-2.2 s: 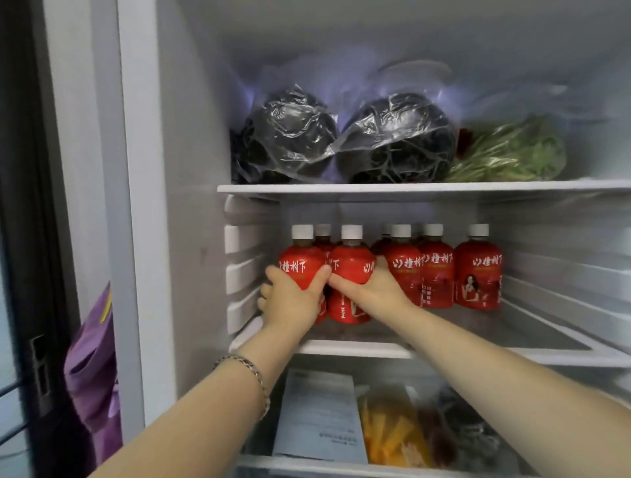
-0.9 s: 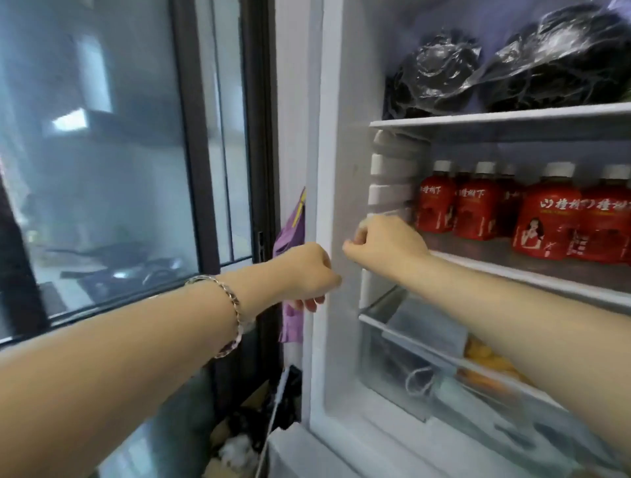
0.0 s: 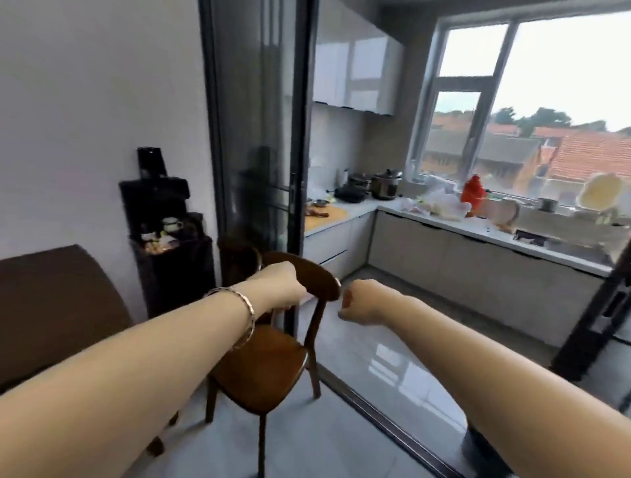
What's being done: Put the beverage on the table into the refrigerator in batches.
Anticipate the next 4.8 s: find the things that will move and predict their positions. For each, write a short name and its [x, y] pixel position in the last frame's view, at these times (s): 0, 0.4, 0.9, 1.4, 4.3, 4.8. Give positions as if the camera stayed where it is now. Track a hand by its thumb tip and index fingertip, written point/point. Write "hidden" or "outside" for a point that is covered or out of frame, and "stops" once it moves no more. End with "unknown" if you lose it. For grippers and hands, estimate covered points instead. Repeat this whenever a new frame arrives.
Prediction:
left hand: [298, 289]/[294, 297] [63, 290]/[63, 299] outside outside unknown
right hand: [336, 312]/[345, 313] [116, 288]/[127, 289] outside outside unknown

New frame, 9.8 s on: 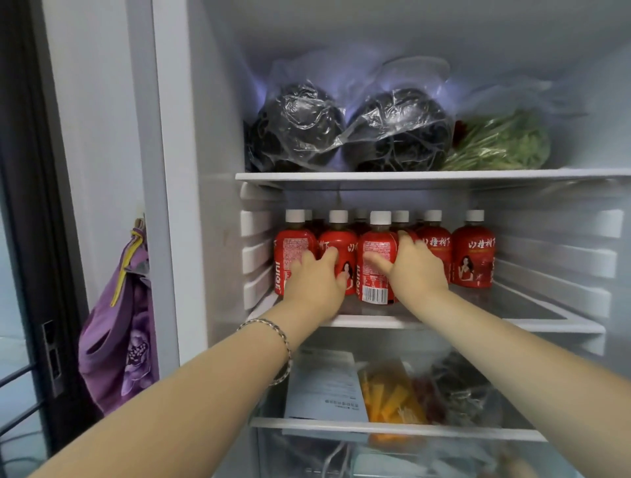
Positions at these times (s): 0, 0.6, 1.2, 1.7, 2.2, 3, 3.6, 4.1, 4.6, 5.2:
bunch of three red juice bottles: [337, 259] [338, 256] [386, 327] stops
left hand: [342, 268]/[333, 256] [320, 289]/[324, 276] outside unknown
right hand: [362, 249]/[399, 229] [377, 288]/[395, 256] [254, 443]/[266, 457] unknown

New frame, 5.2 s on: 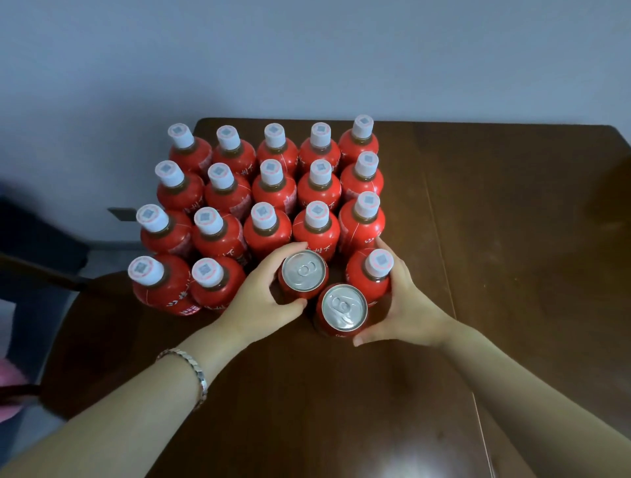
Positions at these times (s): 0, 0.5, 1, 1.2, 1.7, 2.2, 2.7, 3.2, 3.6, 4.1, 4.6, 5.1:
bunch of two red cola cans and a juice bottle: [337, 290] [339, 296] [336, 299] [336, 301] [392, 303] hidden hidden hidden hidden hidden hidden hidden
left hand: [307, 303]/[309, 243] [368, 364]/[328, 261] [359, 347]/[336, 280] [357, 346]/[334, 280] [414, 393]/[409, 282] unknown
right hand: [351, 345]/[372, 236] [355, 356]/[379, 247] [359, 347]/[357, 265] [356, 351]/[358, 271] [408, 380]/[434, 262] unknown

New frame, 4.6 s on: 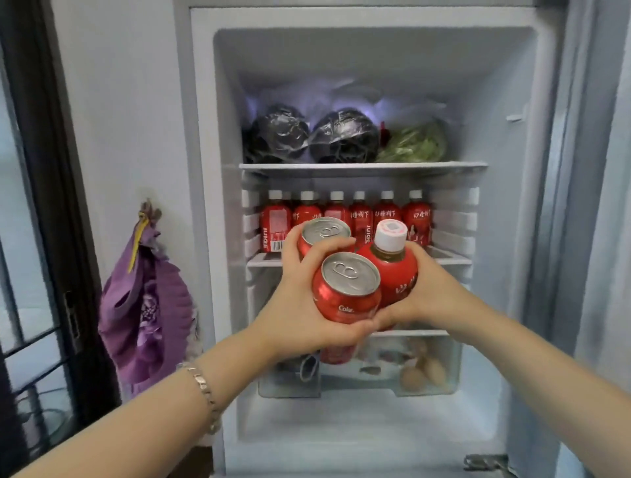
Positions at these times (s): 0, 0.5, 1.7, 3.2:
bunch of two red cola cans and a juice bottle: [353, 279] [335, 228] [312, 226] hidden
left hand: [373, 329]/[358, 243] [347, 234]/[333, 195] [306, 214]/[292, 183] unknown
right hand: [366, 332]/[373, 245] [341, 241]/[332, 219] [329, 227]/[365, 213] unknown

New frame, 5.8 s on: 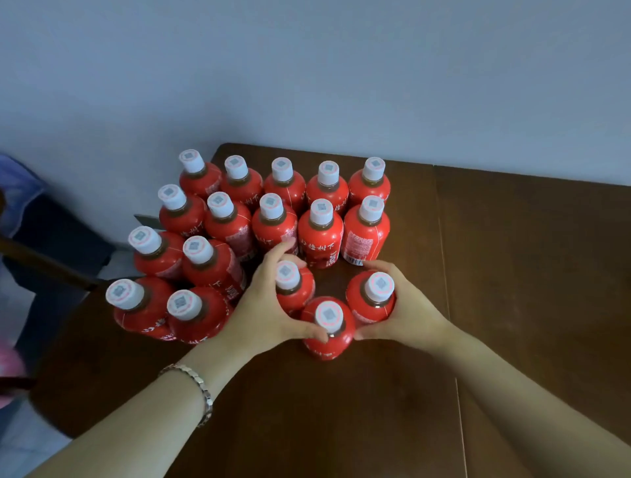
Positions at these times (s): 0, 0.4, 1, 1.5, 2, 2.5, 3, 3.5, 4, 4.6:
bunch of three red juice bottles: [331, 306] [336, 317] [343, 310] [468, 371] hidden hidden hidden hidden hidden hidden
left hand: [334, 341]/[301, 237] [331, 381]/[299, 260] [355, 355]/[306, 252] outside/[417, 248] unknown

